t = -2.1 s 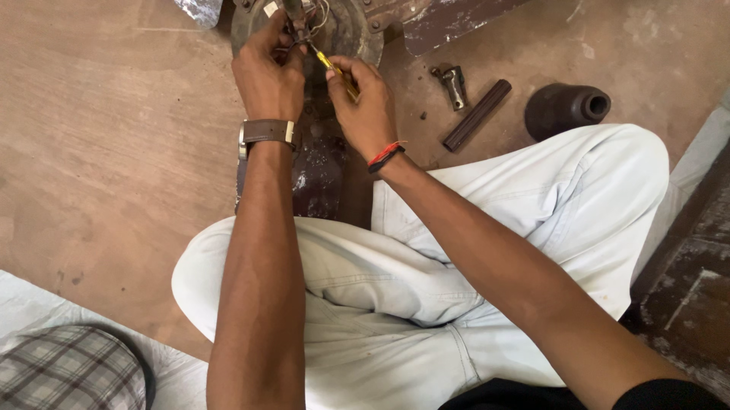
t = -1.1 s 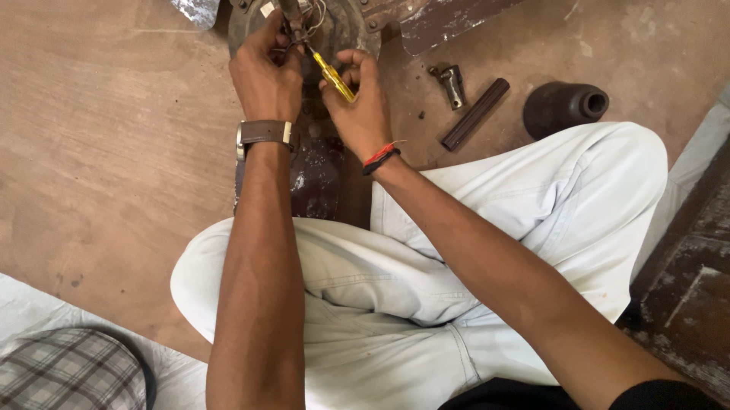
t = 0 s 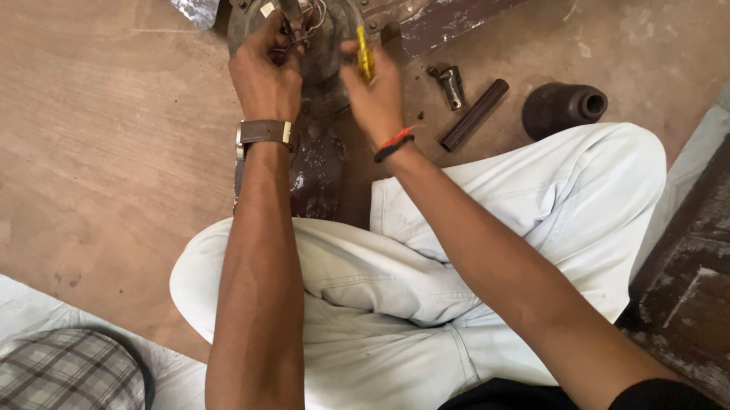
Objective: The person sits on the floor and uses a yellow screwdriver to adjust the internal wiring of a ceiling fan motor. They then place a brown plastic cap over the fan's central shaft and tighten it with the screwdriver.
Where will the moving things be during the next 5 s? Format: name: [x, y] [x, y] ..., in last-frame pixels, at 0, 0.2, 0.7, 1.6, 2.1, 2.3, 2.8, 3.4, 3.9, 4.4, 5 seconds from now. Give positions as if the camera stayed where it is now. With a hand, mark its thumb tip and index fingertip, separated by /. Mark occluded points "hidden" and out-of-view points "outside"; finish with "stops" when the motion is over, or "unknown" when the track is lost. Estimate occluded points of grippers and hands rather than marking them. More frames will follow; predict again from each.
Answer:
yellow screwdriver: [364, 48] [353, 20] [347, 14] [345, 20] [343, 20] [340, 17] [331, 7] [321, 20] [329, 18] stops
right hand: [340, 61]/[342, 42] [338, 32]/[335, 26] [327, 24]/[324, 22] [324, 24]/[328, 33] [322, 24]/[321, 26] [324, 27]/[321, 25] [326, 26]/[332, 27] [320, 30]/[319, 20] [325, 30]/[329, 24] stops

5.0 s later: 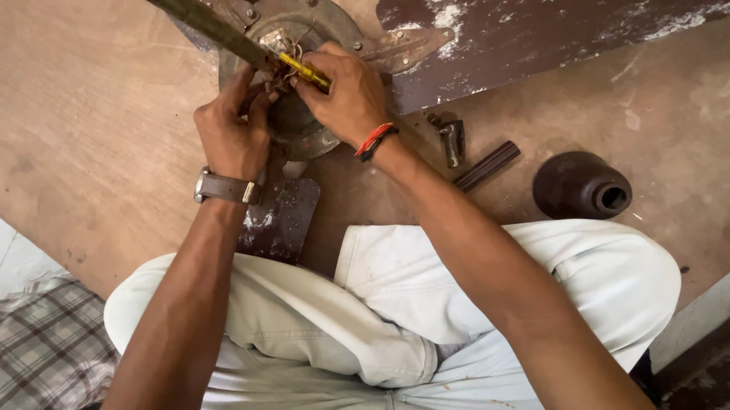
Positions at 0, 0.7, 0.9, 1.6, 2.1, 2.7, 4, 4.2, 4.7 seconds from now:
yellow screwdriver: [302, 69] [305, 69] [311, 62] [323, 126] [306, 121] stops
left hand: [259, 100]/[252, 58] [262, 97]/[249, 63] [261, 97]/[249, 63] [261, 92]/[244, 52] [257, 89]/[242, 46] [260, 86]/[243, 42] stops
right hand: [295, 80]/[300, 72] [298, 84]/[303, 66] [300, 78]/[308, 66] [322, 131]/[327, 107] [305, 126]/[313, 107] stops

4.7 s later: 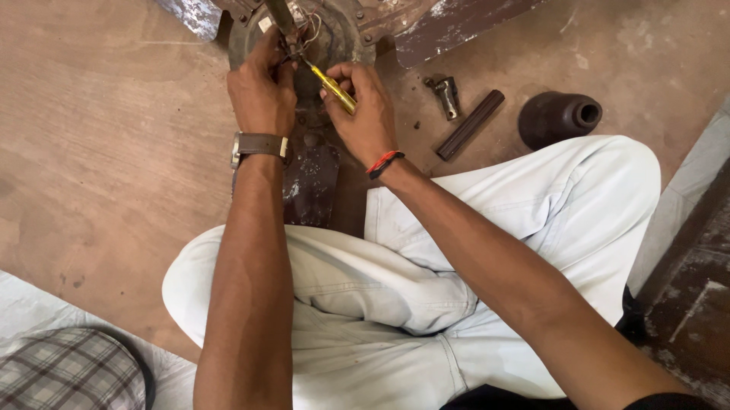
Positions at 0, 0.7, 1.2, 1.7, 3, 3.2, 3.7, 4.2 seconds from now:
yellow screwdriver: [331, 85] [323, 79] [329, 82] [327, 86] [320, 79] [323, 86] [318, 78] [316, 78]
right hand: [327, 91]/[335, 74] [329, 77]/[335, 72] [326, 81]/[343, 68] [320, 84]/[341, 64] [325, 79]/[333, 71] [311, 83]/[331, 67] [318, 79]/[335, 66] [322, 80]/[333, 72]

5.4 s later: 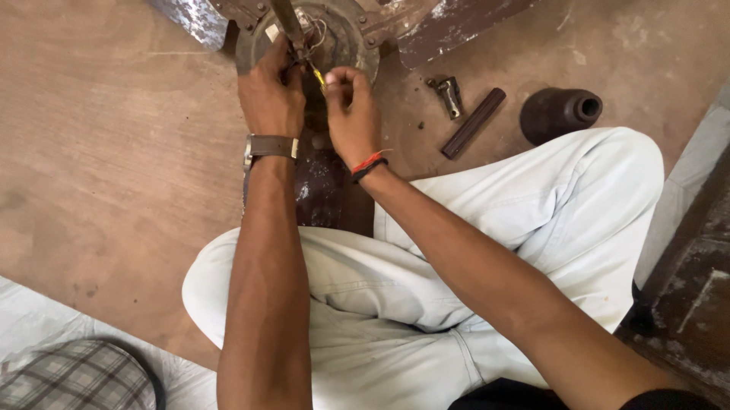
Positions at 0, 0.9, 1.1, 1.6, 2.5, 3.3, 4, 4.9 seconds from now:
yellow screwdriver: [321, 80] [361, 52] [357, 29] [337, 47] [331, 43] [331, 47] [331, 46] [493, 13]
left hand: [296, 65]/[285, 28] [297, 70]/[285, 29] [298, 66]/[287, 36] [300, 64]/[293, 42] [302, 65]/[293, 45] [306, 65]/[294, 42] [310, 64]/[297, 37] [315, 69]/[296, 36]
right hand: [329, 79]/[339, 71] [357, 60]/[360, 62] [357, 45]/[356, 33] [349, 55]/[345, 39] [333, 53]/[341, 44] [334, 60]/[340, 50] [335, 54]/[336, 44] [476, 8]/[481, 27]

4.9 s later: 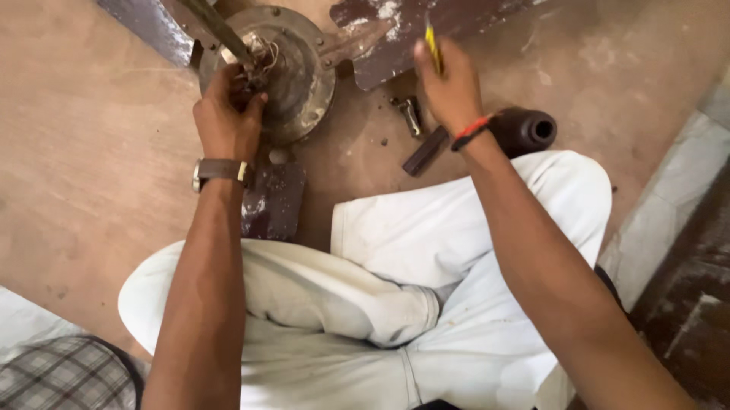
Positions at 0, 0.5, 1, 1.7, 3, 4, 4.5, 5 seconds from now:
yellow screwdriver: [432, 46] [378, 104] [363, 118] [277, 70] [326, 76] [280, 102] [280, 97] [281, 93]
metal shackle with bolt: [409, 115] [414, 105] [417, 95] [426, 99] stops
left hand: [263, 97]/[242, 66] [265, 111]/[236, 84] [259, 106]/[232, 85] [246, 101]/[234, 82] [249, 98]/[238, 79] stops
right hand: [414, 41]/[424, 58] [392, 106]/[391, 102] [364, 130]/[371, 115] [267, 81]/[272, 75] [304, 78]/[313, 73] [281, 112]/[284, 94] [281, 105]/[285, 86] [283, 98]/[297, 90]

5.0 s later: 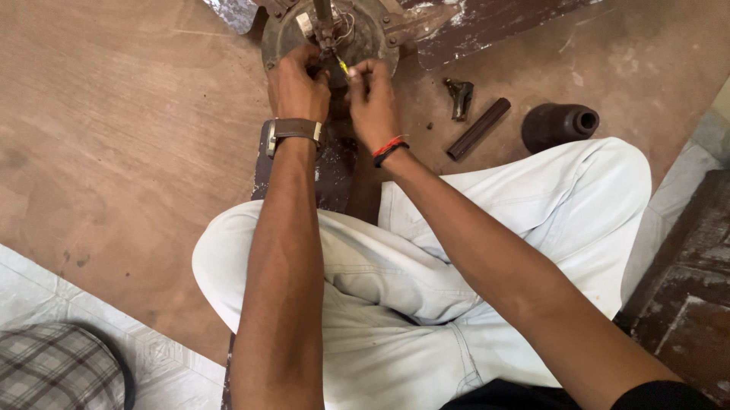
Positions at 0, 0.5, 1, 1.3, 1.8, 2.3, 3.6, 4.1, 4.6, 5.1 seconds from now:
yellow screwdriver: [346, 69] [348, 69] [349, 78] [349, 75] [361, 77] [362, 74] [357, 73] [353, 71] [347, 64] [356, 78]
left hand: [323, 73]/[316, 49] [325, 73]/[318, 50] [321, 73]/[316, 48] [321, 70]/[315, 46] [329, 71]/[289, 48] [330, 69]/[271, 56] [328, 75]/[271, 58] [324, 71]/[285, 55] [312, 59]/[308, 47] [311, 52]/[303, 44]
right hand: [349, 74]/[360, 70] [352, 75]/[365, 66] [346, 83]/[363, 65] [350, 82]/[364, 66] [359, 82]/[369, 66] [361, 78]/[374, 60] [349, 76]/[360, 71] [358, 61]/[364, 66] [354, 69]/[355, 74] [351, 82]/[366, 70]

